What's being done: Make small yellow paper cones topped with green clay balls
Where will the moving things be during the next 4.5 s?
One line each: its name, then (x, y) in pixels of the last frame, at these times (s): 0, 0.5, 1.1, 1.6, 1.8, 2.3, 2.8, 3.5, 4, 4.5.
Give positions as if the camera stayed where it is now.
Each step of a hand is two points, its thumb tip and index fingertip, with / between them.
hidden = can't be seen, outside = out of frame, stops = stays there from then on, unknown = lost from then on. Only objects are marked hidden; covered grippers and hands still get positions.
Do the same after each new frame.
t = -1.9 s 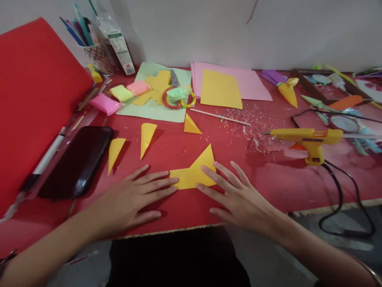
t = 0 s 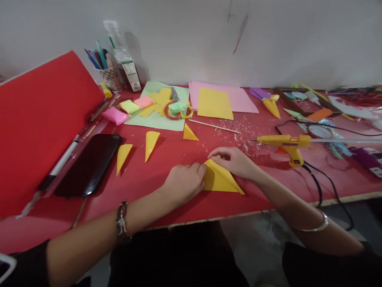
yellow rectangular paper strip: (224, 175) (227, 179) (223, 172) (227, 173) (231, 174) (232, 172) (231, 171) (246, 166) (181, 102) (160, 98)
left hand: (200, 178)/(201, 171) (199, 176)/(203, 163) (198, 176)/(205, 163) (197, 175)/(204, 164) (196, 176)/(204, 163) (200, 178)/(205, 164) (199, 178)/(205, 164) (202, 179)/(205, 163) (212, 191)/(209, 162) (201, 179)/(214, 160)
right hand: (213, 158)/(209, 161) (216, 161)/(211, 162) (218, 168)/(216, 153) (227, 168)/(221, 156) (231, 168)/(224, 157) (231, 178)/(227, 158) (237, 175)/(230, 163) (251, 173)/(241, 164) (189, 111)/(177, 104) (166, 92)/(164, 81)

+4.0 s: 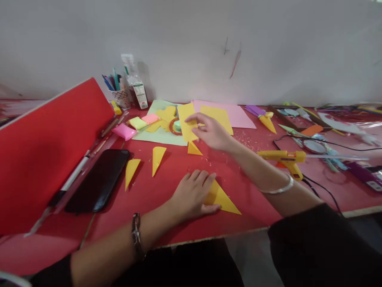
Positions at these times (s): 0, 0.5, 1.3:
folded yellow paper triangle: (221, 199) (218, 197) (229, 202)
yellow rectangular paper strip: (188, 122) (166, 116) (171, 115)
left hand: (218, 206)/(214, 176) (206, 194)/(218, 174) (217, 217)/(225, 176)
right hand: (194, 130)/(184, 123) (172, 111)/(171, 102) (233, 182)/(237, 192)

